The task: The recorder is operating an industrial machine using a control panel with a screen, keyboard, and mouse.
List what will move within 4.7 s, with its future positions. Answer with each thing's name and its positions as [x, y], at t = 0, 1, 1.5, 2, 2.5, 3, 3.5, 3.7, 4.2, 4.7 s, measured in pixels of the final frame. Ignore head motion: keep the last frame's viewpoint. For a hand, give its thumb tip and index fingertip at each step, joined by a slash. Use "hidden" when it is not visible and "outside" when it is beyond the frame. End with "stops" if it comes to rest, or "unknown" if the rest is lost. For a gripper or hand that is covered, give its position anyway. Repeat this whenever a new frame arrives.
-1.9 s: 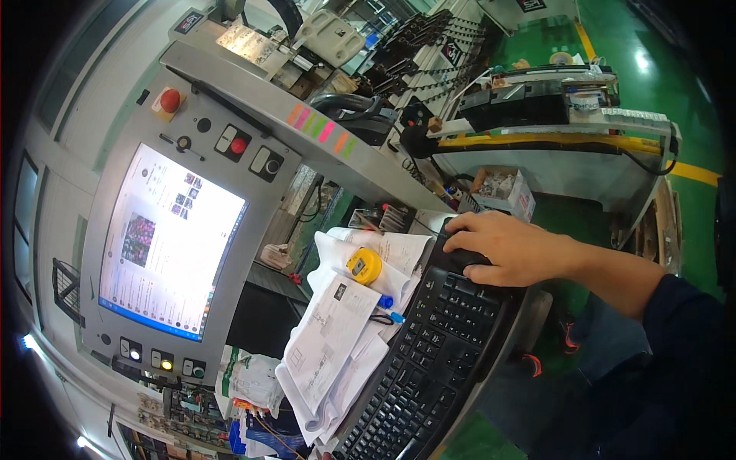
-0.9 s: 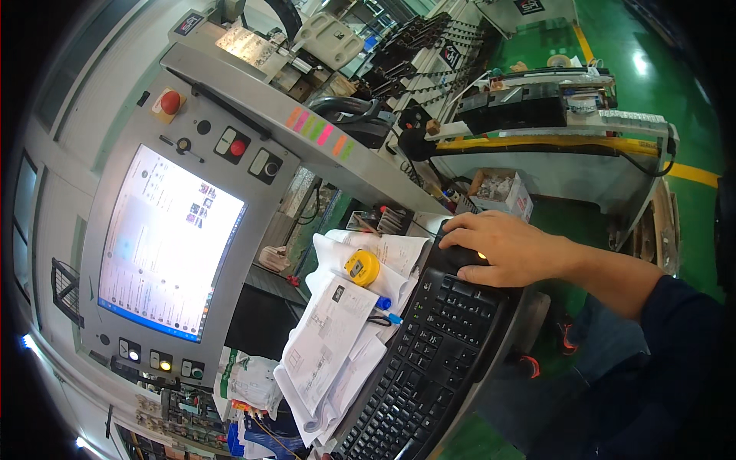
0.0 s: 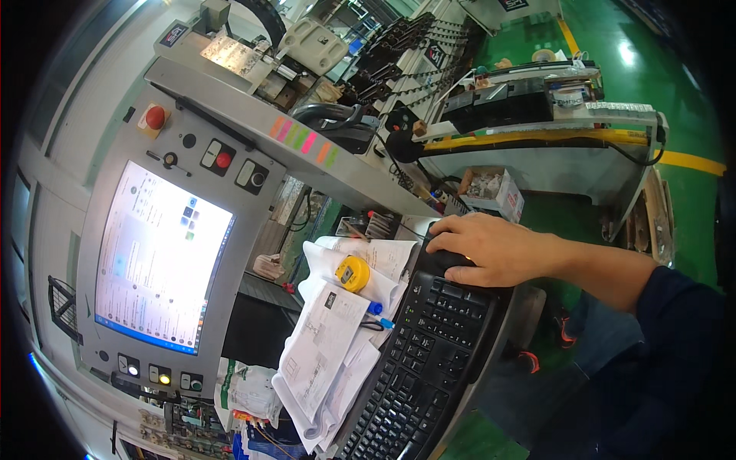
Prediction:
left hand: outside outside outside outside outside [568, 436]/[592, 374] [538, 356]/[526, 350] [548, 348]/[538, 346] stops

